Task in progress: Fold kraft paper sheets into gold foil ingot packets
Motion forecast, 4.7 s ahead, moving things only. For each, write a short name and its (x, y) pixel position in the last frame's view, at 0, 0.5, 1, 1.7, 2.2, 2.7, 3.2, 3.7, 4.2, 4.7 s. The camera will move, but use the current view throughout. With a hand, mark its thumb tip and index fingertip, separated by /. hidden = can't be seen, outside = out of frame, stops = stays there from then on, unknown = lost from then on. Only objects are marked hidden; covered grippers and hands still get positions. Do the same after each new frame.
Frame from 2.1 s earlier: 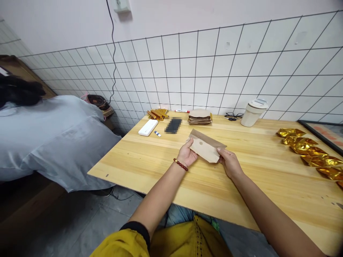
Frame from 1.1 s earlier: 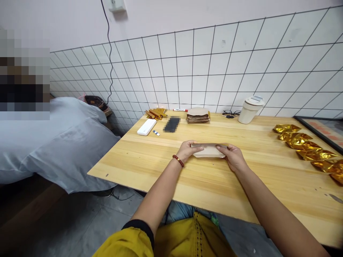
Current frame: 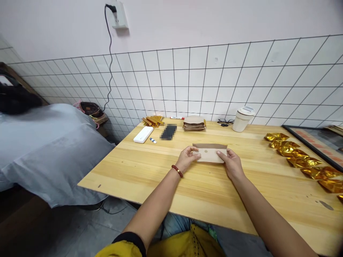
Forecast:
gold foil kraft paper sheet: (210, 153) (209, 157) (207, 153) (204, 152) (200, 154) (202, 151) (200, 153) (204, 153) (208, 149) (203, 146)
left hand: (202, 156)/(196, 151) (203, 160)/(200, 149) (201, 158)/(198, 146) (201, 152)/(199, 149) (194, 147)/(194, 146) (188, 148)/(190, 146) (202, 152)/(199, 149) (196, 148)/(195, 148) (201, 147)/(199, 149) (201, 145)/(203, 144)
right hand: (217, 152)/(220, 148) (220, 150)/(218, 151) (219, 151)/(215, 149) (210, 156)/(210, 153) (204, 164)/(203, 161) (209, 156)/(208, 155) (206, 159)/(205, 154) (212, 154)/(213, 156) (219, 150)/(218, 149) (211, 152)/(213, 151)

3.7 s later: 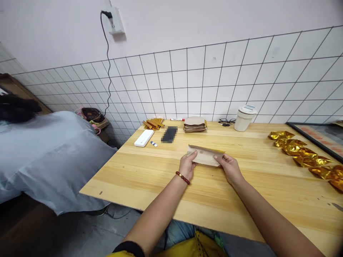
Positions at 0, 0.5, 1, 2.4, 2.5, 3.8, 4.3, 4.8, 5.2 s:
gold foil kraft paper sheet: (206, 156) (209, 152) (205, 150) (210, 162) stops
left hand: (197, 151)/(196, 151) (202, 150)/(200, 152) (203, 148)/(204, 147) (220, 185)/(215, 163) (220, 187)/(215, 165) (216, 164)/(226, 156) unknown
right hand: (214, 157)/(215, 159) (221, 152)/(220, 151) (213, 155)/(215, 153) (221, 158)/(226, 150) (221, 161)/(226, 150) (213, 182)/(211, 166) (212, 182)/(213, 167) (213, 182)/(211, 167) (218, 185)/(218, 165)

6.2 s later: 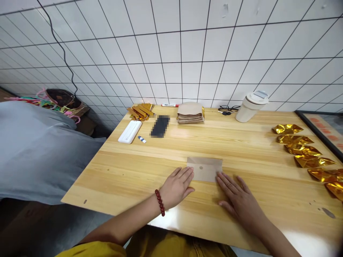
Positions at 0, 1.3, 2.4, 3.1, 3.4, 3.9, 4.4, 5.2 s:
gold foil kraft paper sheet: (204, 169) (209, 182) (207, 168) (206, 151) (206, 150) (212, 151) stops
left hand: (194, 191)/(195, 176) (195, 174)/(192, 166) (194, 160)/(190, 157) (205, 145)/(206, 144) (207, 143)/(205, 144) (205, 166)/(208, 157) (213, 172)/(212, 153) (201, 149)/(199, 147)
right hand: (217, 201)/(215, 179) (219, 178)/(225, 156) (220, 171)/(218, 170) (216, 160)/(224, 144) (216, 157)/(219, 150) (222, 152)/(225, 141) (214, 168)/(213, 153) (225, 153)/(227, 152)

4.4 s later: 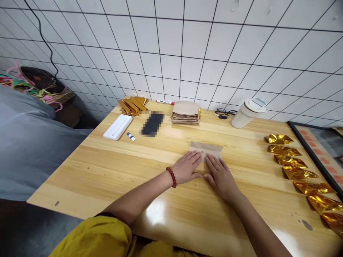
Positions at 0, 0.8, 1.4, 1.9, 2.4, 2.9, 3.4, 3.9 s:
gold foil kraft paper sheet: (206, 153) (206, 153) (204, 155) (204, 155) (204, 143) (186, 146) (195, 152) (206, 155)
left hand: (204, 177)/(205, 158) (194, 153)/(192, 150) (191, 153)/(193, 153) (194, 153)/(194, 149) (198, 149)/(195, 141) (190, 147)/(192, 147) (197, 159)/(200, 157) (200, 173)/(202, 162)
right hand: (206, 174)/(206, 158) (218, 158)/(220, 157) (217, 161)/(215, 154) (217, 155)/(216, 151) (216, 152)/(219, 153) (202, 163)/(199, 157) (197, 167)/(196, 160) (199, 166)/(202, 156)

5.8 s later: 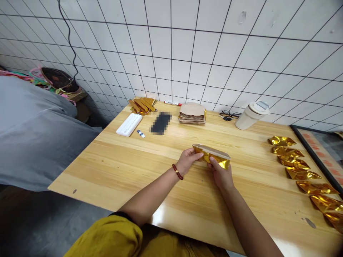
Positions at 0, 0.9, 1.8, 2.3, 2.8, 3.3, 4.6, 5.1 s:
gold foil kraft paper sheet: (212, 156) (207, 149) (203, 152) (203, 152) (205, 151) (201, 145) (208, 155) (210, 152)
left hand: (204, 155)/(204, 153) (198, 147)/(198, 151) (194, 144)/(191, 143) (195, 145)/(199, 147) (203, 153)/(205, 154) (200, 149)/(201, 149) (201, 153)/(199, 149) (200, 152)/(201, 148)
right hand: (211, 157)/(213, 156) (209, 158)/(209, 157) (202, 163)/(203, 163) (201, 163)/(201, 162) (205, 160)/(204, 156) (206, 162)/(204, 159) (213, 160)/(215, 156) (217, 157)/(218, 155)

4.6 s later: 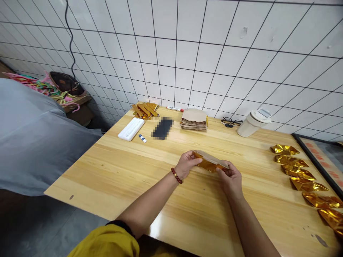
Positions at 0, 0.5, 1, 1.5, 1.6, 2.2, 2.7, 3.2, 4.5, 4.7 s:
gold foil kraft paper sheet: (211, 162) (213, 159) (208, 160) (205, 162) (206, 162) (212, 160) (211, 163) (200, 170) (206, 157) (204, 155)
left hand: (204, 160)/(202, 156) (203, 160)/(203, 155) (201, 156)/(199, 157) (200, 154)/(195, 154) (200, 154)/(196, 153) (203, 159)/(196, 149) (201, 156)/(196, 147) (211, 166)/(204, 166) (213, 172)/(207, 162) (210, 172)/(206, 160)
right hand: (216, 168)/(218, 163) (220, 165)/(221, 163) (207, 173)/(213, 176) (204, 175)/(211, 178) (204, 174)/(211, 177) (216, 167)/(218, 164) (218, 167)/(219, 164) (212, 169)/(213, 164) (210, 170)/(215, 161) (207, 174)/(213, 162)

